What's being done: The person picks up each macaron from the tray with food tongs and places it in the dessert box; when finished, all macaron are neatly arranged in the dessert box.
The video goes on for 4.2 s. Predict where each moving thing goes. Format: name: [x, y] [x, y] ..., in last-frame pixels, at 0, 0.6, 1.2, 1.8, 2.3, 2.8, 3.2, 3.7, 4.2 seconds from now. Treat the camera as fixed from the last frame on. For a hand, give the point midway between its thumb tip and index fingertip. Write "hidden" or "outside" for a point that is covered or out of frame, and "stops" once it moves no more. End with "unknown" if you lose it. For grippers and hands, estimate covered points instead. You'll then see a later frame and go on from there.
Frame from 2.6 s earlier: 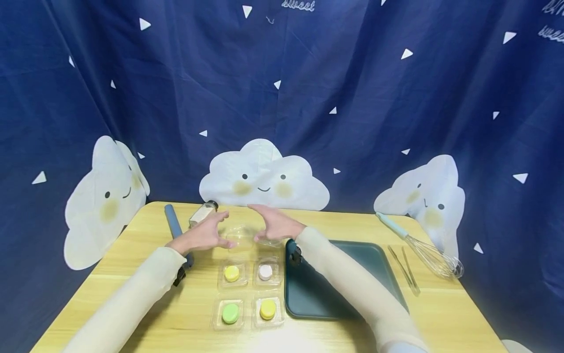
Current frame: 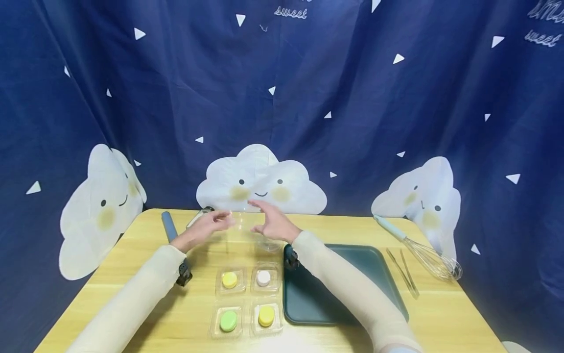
clear plastic dome lid: [240, 222] [233, 227] [234, 230] [236, 229] [241, 221] [246, 235] [244, 255] [233, 292] [230, 310]
left hand: [230, 219] [229, 225] [229, 231] [230, 227] [231, 219] [239, 235] [237, 254] [227, 293] [224, 310]
right hand: [246, 216] [240, 228] [242, 229] [243, 227] [247, 216] [248, 235] [247, 254] [236, 293] [230, 311]

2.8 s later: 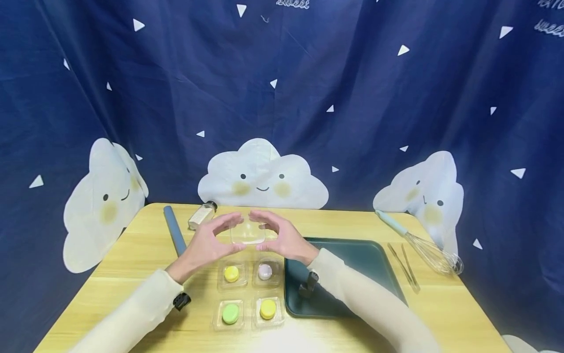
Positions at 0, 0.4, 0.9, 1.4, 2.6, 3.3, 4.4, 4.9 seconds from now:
clear plastic dome lid: [248, 230] [246, 250] [235, 286] [232, 304] [231, 313] stops
left hand: [240, 230] [239, 249] [229, 287] [226, 304] [228, 317] [227, 317] [222, 306] [216, 265]
right hand: [250, 230] [249, 249] [238, 287] [232, 305] [230, 316] [229, 317] [232, 307] [238, 266]

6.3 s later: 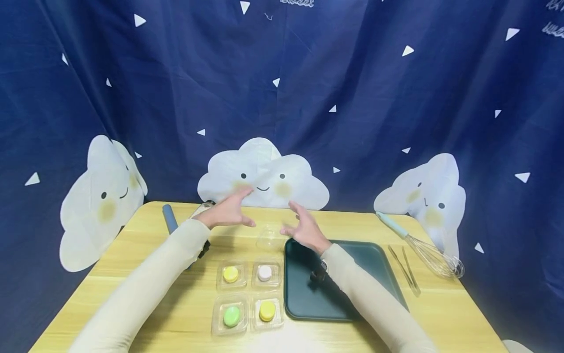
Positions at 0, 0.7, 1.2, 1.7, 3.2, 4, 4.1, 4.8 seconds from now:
clear plastic dome lid: [270, 236] [271, 236] [273, 237] [275, 235] [273, 221] [276, 218] [276, 219] [278, 237]
left hand: [252, 207] [265, 232] [267, 237] [271, 236] [265, 223] [265, 213] [265, 214] [272, 236]
right hand: [283, 216] [278, 236] [277, 238] [277, 234] [278, 227] [280, 215] [280, 214] [280, 234]

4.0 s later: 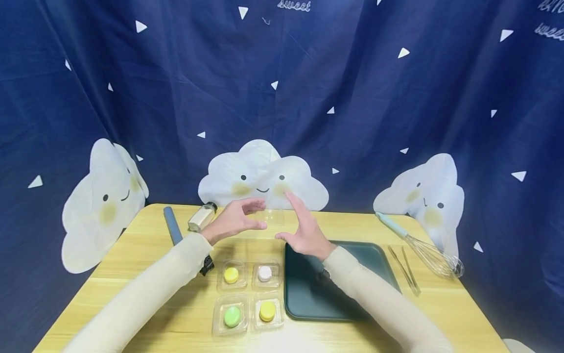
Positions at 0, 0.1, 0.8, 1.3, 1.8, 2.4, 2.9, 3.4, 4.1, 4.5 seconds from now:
clear plastic dome lid: [275, 218] [275, 219] [277, 237] [274, 259] [267, 293] [266, 302] [267, 306] [267, 314] [267, 310] [267, 309]
left hand: [265, 214] [264, 215] [271, 236] [267, 260] [260, 294] [262, 301] [261, 306] [261, 317] [261, 311] [259, 311]
right hand: [279, 215] [279, 214] [279, 234] [277, 260] [269, 294] [267, 302] [270, 308] [269, 317] stops

